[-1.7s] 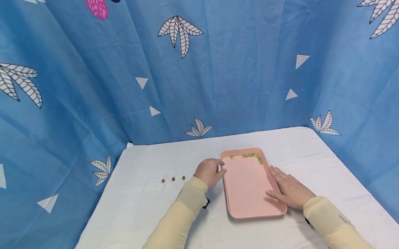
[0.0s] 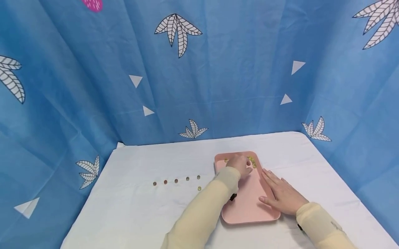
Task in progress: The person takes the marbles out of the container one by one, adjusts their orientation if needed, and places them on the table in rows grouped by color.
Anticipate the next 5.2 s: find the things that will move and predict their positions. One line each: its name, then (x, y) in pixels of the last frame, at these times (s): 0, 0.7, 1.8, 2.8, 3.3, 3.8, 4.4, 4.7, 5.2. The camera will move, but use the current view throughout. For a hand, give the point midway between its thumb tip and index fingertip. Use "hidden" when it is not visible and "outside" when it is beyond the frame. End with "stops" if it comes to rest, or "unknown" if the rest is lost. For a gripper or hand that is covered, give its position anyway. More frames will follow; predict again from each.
yellow-green glass marble: (255, 167) hidden (251, 161) (203, 161) (188, 175) (188, 184) (190, 188) stops
left hand: (250, 168) (254, 169) (250, 161) (202, 162) (186, 175) (186, 186) (188, 189) stops

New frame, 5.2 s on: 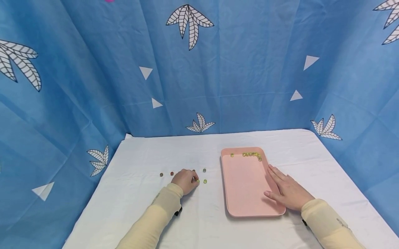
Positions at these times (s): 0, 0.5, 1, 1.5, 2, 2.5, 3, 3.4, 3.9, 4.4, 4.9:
left hand: (196, 182) (196, 178) (209, 165) (234, 159) (250, 158) (260, 160) (259, 162) (260, 163) (262, 168) (256, 164) (244, 159)

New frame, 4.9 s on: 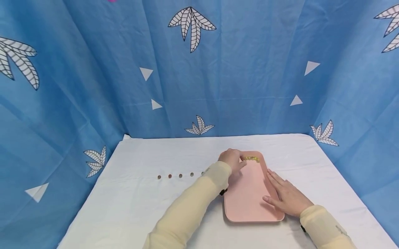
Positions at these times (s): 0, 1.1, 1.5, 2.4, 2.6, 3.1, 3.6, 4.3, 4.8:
pale green glass marble: hidden (201, 163) (193, 175) (189, 184) stops
left hand: (243, 163) (199, 164) (192, 175) (188, 185) (188, 185) (188, 185) (188, 185) (188, 184) (195, 181)

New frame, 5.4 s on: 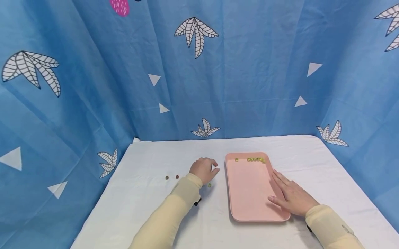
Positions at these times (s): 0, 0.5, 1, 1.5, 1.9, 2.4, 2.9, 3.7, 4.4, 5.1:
yellow-green glass marble: (236, 160) (236, 160) hidden hidden hidden hidden hidden hidden hidden (237, 149)
left hand: (216, 168) (232, 159) (240, 157) (242, 158) (240, 159) (237, 161) (233, 161) (236, 162) (237, 158) (234, 150)

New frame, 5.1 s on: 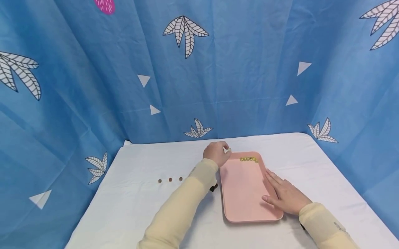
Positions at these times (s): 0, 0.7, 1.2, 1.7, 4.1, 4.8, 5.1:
yellow-green glass marble: (229, 149) (210, 155) (189, 164) (185, 179) (184, 187) stops
left hand: (227, 150) (208, 155) (187, 166) (183, 180) (182, 187) (199, 173) (213, 168)

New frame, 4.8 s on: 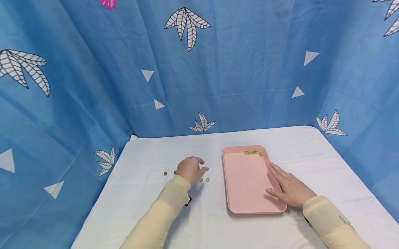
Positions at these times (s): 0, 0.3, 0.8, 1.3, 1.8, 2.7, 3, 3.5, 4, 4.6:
yellow-green glass marble: (246, 152) (246, 152) (246, 152) (246, 152) hidden hidden hidden hidden hidden (234, 151)
left hand: (203, 166) (216, 162) (234, 156) (242, 153) (244, 156) (243, 156) (241, 155) (241, 155) (243, 158) (234, 151)

